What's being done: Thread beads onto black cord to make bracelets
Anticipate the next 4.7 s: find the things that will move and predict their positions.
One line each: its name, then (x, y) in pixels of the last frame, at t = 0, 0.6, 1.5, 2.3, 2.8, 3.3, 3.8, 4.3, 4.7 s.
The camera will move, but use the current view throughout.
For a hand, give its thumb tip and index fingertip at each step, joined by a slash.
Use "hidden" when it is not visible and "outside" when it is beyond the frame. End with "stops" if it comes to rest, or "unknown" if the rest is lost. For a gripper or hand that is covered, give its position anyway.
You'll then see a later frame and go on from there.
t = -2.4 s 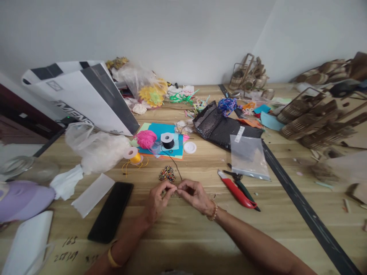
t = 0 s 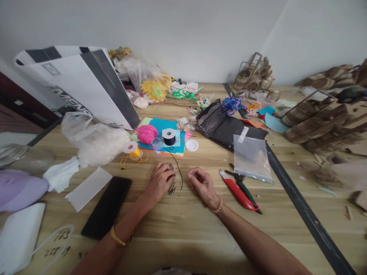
left hand: (174, 175)/(178, 175) (175, 176)/(176, 177) (179, 177)/(175, 177) (179, 178)/(177, 179) (179, 179)/(177, 180) (181, 181)/(179, 182) (181, 181)/(178, 184) (182, 182)/(182, 185) (180, 180)/(179, 182)
right hand: (188, 174)/(189, 178) (186, 176)/(186, 179) (183, 181)/(184, 184) (182, 182)/(183, 185) (182, 182)/(183, 185) (182, 182)/(182, 185) (183, 180)/(182, 183) (184, 187)/(183, 183) (181, 184)/(182, 186)

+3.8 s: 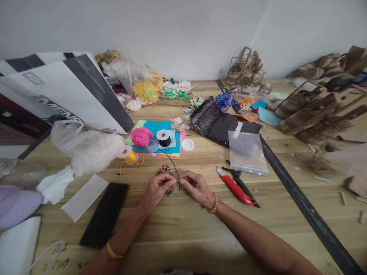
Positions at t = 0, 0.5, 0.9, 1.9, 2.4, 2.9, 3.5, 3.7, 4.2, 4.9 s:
left hand: (178, 182)/(175, 186) (178, 183)/(178, 186) (176, 181)/(176, 184) (168, 179)/(170, 180) (170, 180)/(171, 181) (172, 177)/(172, 178) (173, 179)/(172, 180) stops
right hand: (180, 181)/(179, 184) (180, 188)/(179, 184) (178, 186)/(179, 187) (183, 175)/(183, 176) (181, 178)/(180, 180) (181, 180)/(181, 183) (182, 180)/(181, 183) (181, 182)/(180, 185) (180, 184)/(179, 187) (180, 185)/(179, 187)

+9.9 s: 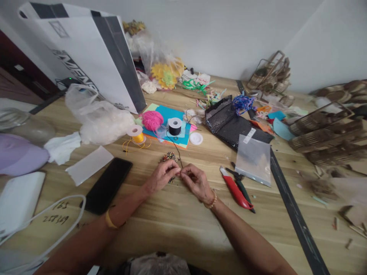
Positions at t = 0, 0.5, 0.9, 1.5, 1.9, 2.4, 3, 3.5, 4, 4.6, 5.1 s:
right hand: (181, 174)/(180, 177) (181, 175)/(181, 177) (185, 170)/(185, 173) (189, 168)/(189, 170) (196, 167)/(195, 169) (188, 175)/(187, 177) (186, 176)/(184, 179) (185, 177)/(183, 179) stops

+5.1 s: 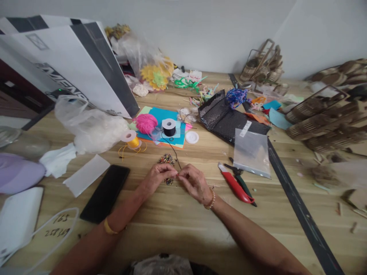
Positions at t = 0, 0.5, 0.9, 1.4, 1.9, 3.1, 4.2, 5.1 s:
left hand: (177, 173)/(175, 177) (179, 174)/(178, 177) (180, 173)/(179, 176) (179, 172)/(179, 176) (177, 174)/(179, 174) (176, 171)/(176, 169) (178, 173)/(178, 172) (178, 172)/(177, 176)
right hand: (180, 177)/(179, 180) (186, 171)/(185, 168) (181, 177)/(179, 172) (181, 174)/(179, 176) (191, 168)/(189, 171) (183, 176)/(183, 179) (181, 176)/(182, 179) (180, 177)/(180, 178)

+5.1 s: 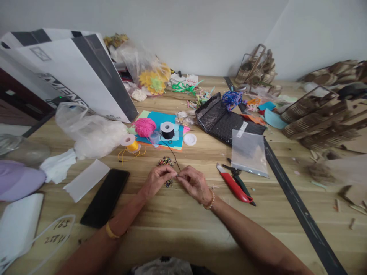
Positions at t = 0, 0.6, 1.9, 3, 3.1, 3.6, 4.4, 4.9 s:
left hand: (177, 174)/(176, 178) (176, 173)/(177, 175) (164, 161)/(166, 161) (176, 164)/(177, 168) (175, 165)/(177, 168) (174, 171)/(176, 170) (173, 174)/(173, 172) (172, 176)/(173, 174)
right hand: (179, 178)/(179, 180) (185, 173)/(181, 171) (187, 169)/(185, 172) (186, 168)/(185, 172) (186, 168)/(184, 171) (184, 170)/(182, 173) (180, 181)/(178, 185) (179, 181)/(178, 185)

